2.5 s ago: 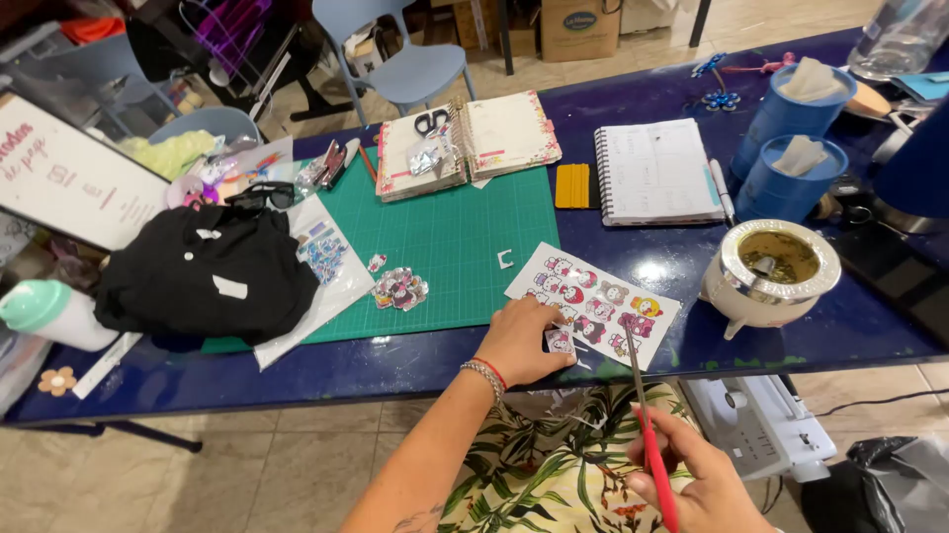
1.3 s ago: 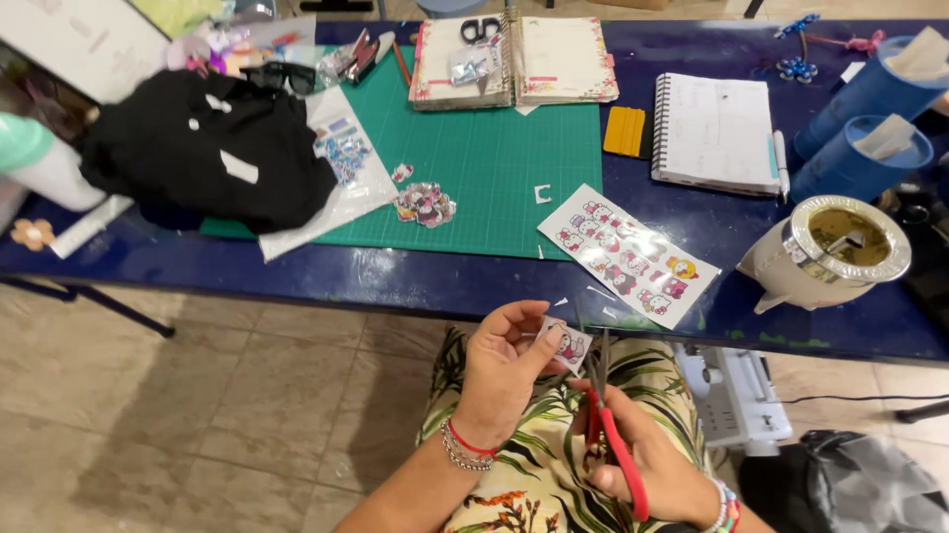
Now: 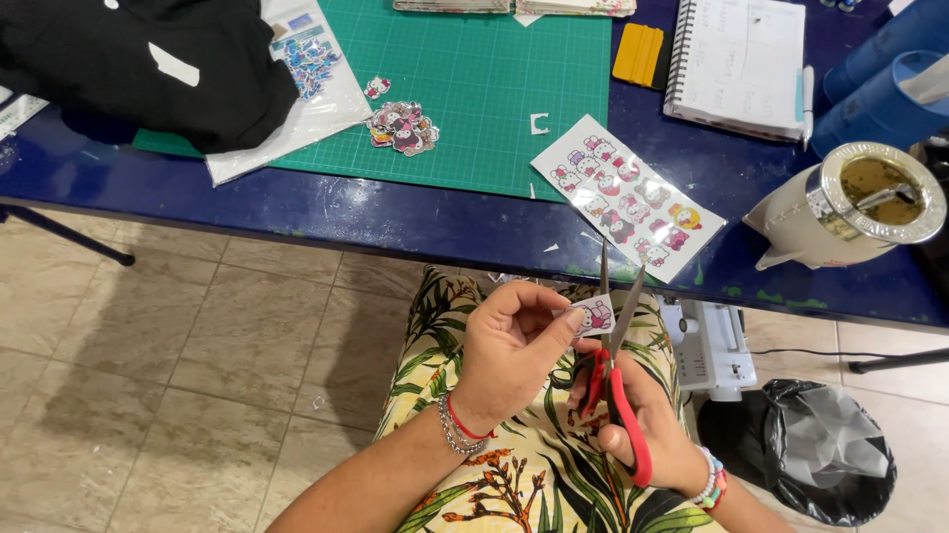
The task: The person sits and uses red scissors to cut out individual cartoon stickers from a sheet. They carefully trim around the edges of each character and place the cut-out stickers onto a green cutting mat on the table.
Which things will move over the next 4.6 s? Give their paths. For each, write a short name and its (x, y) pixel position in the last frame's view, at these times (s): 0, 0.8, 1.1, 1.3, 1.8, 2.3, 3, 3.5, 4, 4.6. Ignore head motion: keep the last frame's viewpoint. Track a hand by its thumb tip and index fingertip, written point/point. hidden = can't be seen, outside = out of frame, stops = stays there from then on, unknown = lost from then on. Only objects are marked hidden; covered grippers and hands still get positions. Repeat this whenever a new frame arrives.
left hand: (579, 320)/(565, 310) (581, 322)/(568, 311) (583, 324)/(571, 313) (582, 325)/(570, 314) (578, 322)/(565, 308) (568, 312)/(558, 299) (572, 323)/(563, 304) (574, 323)/(563, 297) (593, 340)/(578, 304) (580, 330)/(561, 295)
right hand: (609, 433)/(577, 344) (622, 431)/(574, 351) (621, 426)/(580, 356) (622, 426)/(583, 356) (618, 423)/(584, 364) stops

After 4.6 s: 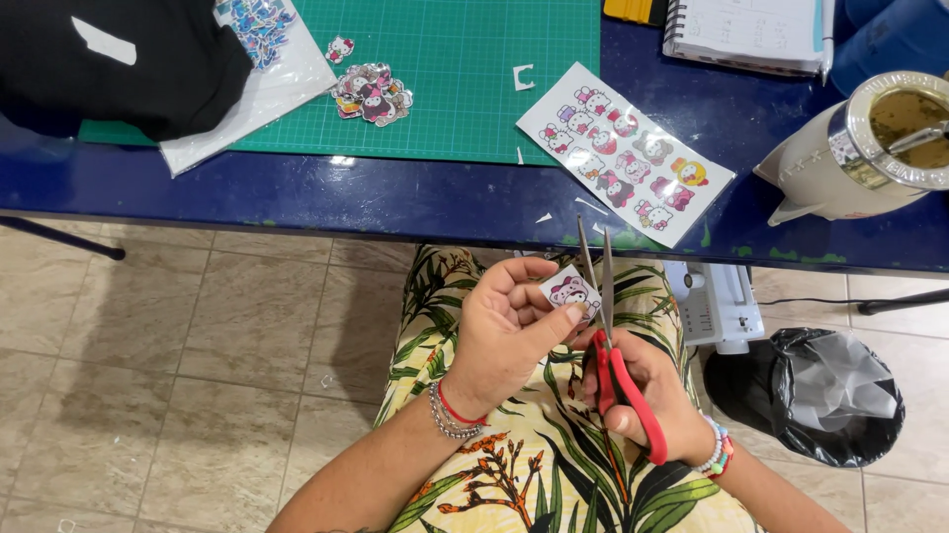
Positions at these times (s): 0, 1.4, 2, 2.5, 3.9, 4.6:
small pink cartoon sticker: (572, 296) (585, 290) (594, 298) (598, 301) (589, 290) (591, 292)
left hand: (575, 311)/(553, 274) (568, 307)/(538, 263) (567, 299)/(528, 264) (563, 300)/(537, 270) (581, 312)/(569, 281) (581, 310)/(586, 291)
right hand: (616, 418)/(576, 345) (612, 428)/(574, 356) (612, 433)/(567, 362) (608, 429)/(567, 363) (623, 421)/(577, 353) (617, 419)/(585, 370)

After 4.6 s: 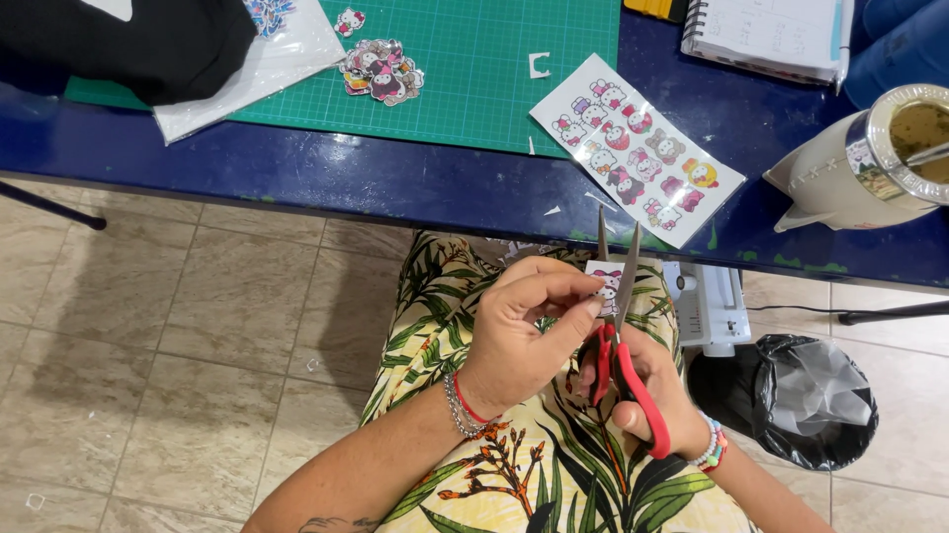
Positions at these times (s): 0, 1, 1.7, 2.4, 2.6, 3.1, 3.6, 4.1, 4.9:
right hand: (625, 416)/(589, 365) (621, 407)/(593, 365) (626, 408)/(585, 339) (626, 414)/(587, 343) (626, 413)/(590, 347) (629, 401)/(603, 361) (631, 405)/(585, 330) stops

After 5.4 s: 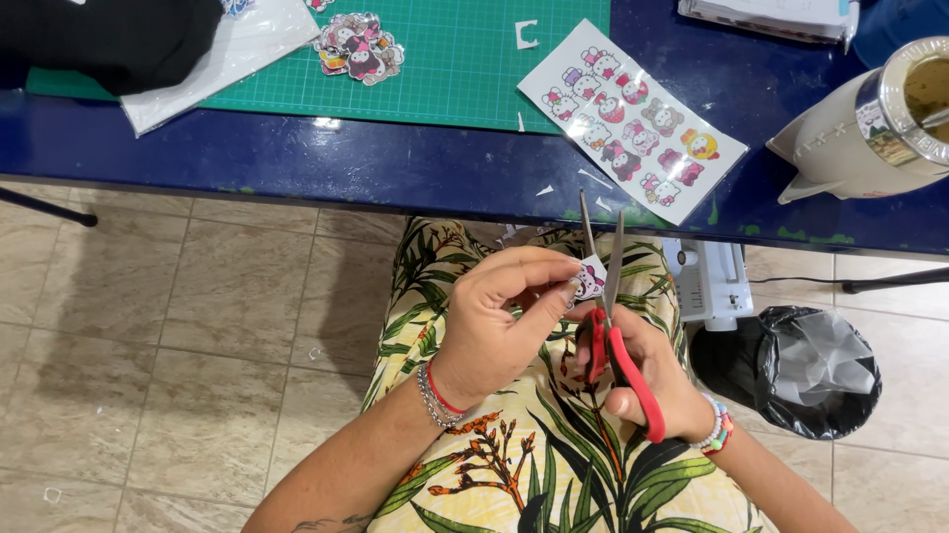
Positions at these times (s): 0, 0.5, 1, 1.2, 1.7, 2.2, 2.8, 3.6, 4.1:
left hand: (568, 285)/(578, 270) (583, 295)/(586, 285) (577, 284)/(573, 271) (561, 273)/(556, 264) (553, 264)/(545, 259) (570, 282)/(555, 256) (571, 284)/(556, 260) (581, 291)/(559, 262) (570, 279)/(548, 250)
right hand: (617, 402)/(573, 313) (623, 396)/(589, 332) (626, 396)/(582, 319) (620, 402)/(579, 329) (610, 406)/(572, 336) (624, 408)/(561, 332) (620, 402)/(573, 328) stops

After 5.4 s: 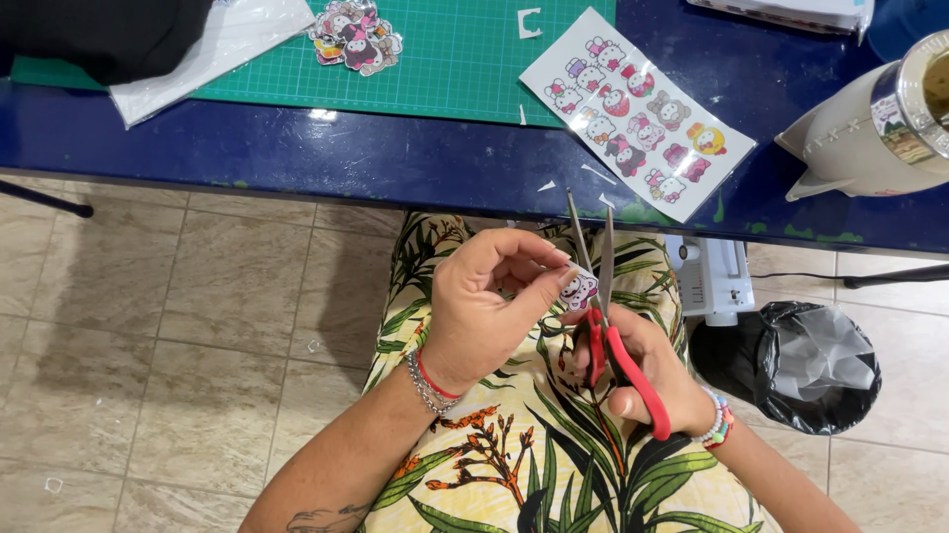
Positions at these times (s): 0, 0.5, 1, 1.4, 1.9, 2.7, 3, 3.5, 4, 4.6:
small pink cartoon sticker: (578, 287) (586, 285) (582, 278) (582, 274) (580, 263) (576, 263) (581, 272) (584, 270) (585, 273) (588, 280)
left hand: (571, 273)/(556, 258) (577, 278)/(557, 260) (587, 290)/(562, 247) (584, 283)/(571, 259) (574, 272)/(559, 243) (568, 269)/(562, 243) (576, 276)/(569, 256) (578, 279)/(568, 256) (575, 275)/(568, 252) (587, 268)/(580, 251)

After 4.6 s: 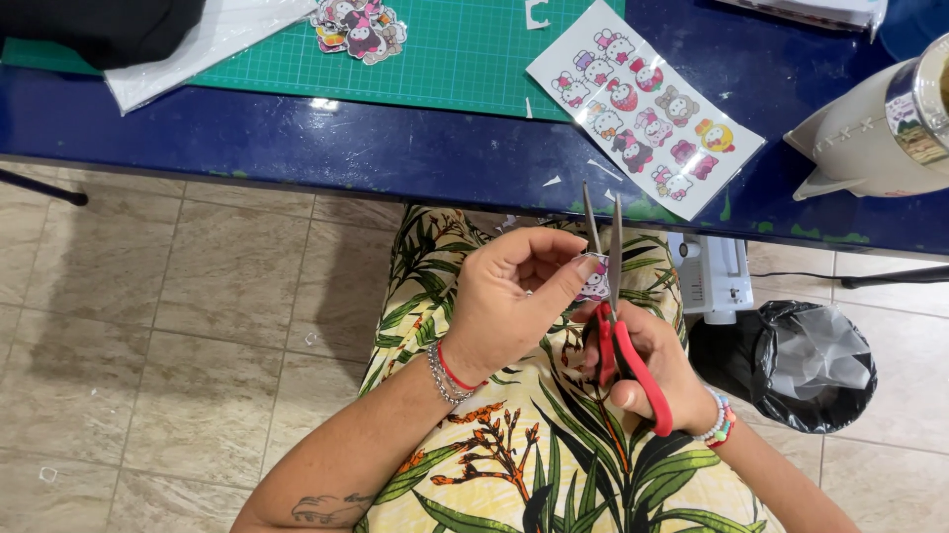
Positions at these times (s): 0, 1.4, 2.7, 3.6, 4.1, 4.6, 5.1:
red-handled scissors: (611, 312) (616, 311) (617, 312) (616, 311) (611, 313) (614, 299) (595, 300)
small pink cartoon sticker: (593, 277) (604, 286) (596, 282) (595, 287) (584, 281) (498, 160) (370, 2)
left hand: (593, 265)/(585, 247) (598, 276)/(593, 263) (588, 270)/(584, 255) (589, 274)/(580, 256) (578, 267)/(568, 247) (491, 151)/(491, 140) (497, 30)/(497, 3)
right hand: (620, 410)/(580, 333) (622, 401)/(595, 341) (618, 398)/(591, 321) (620, 398)/(591, 321) (615, 401)/(584, 320) (624, 363)/(584, 305) (594, 357)/(567, 309)

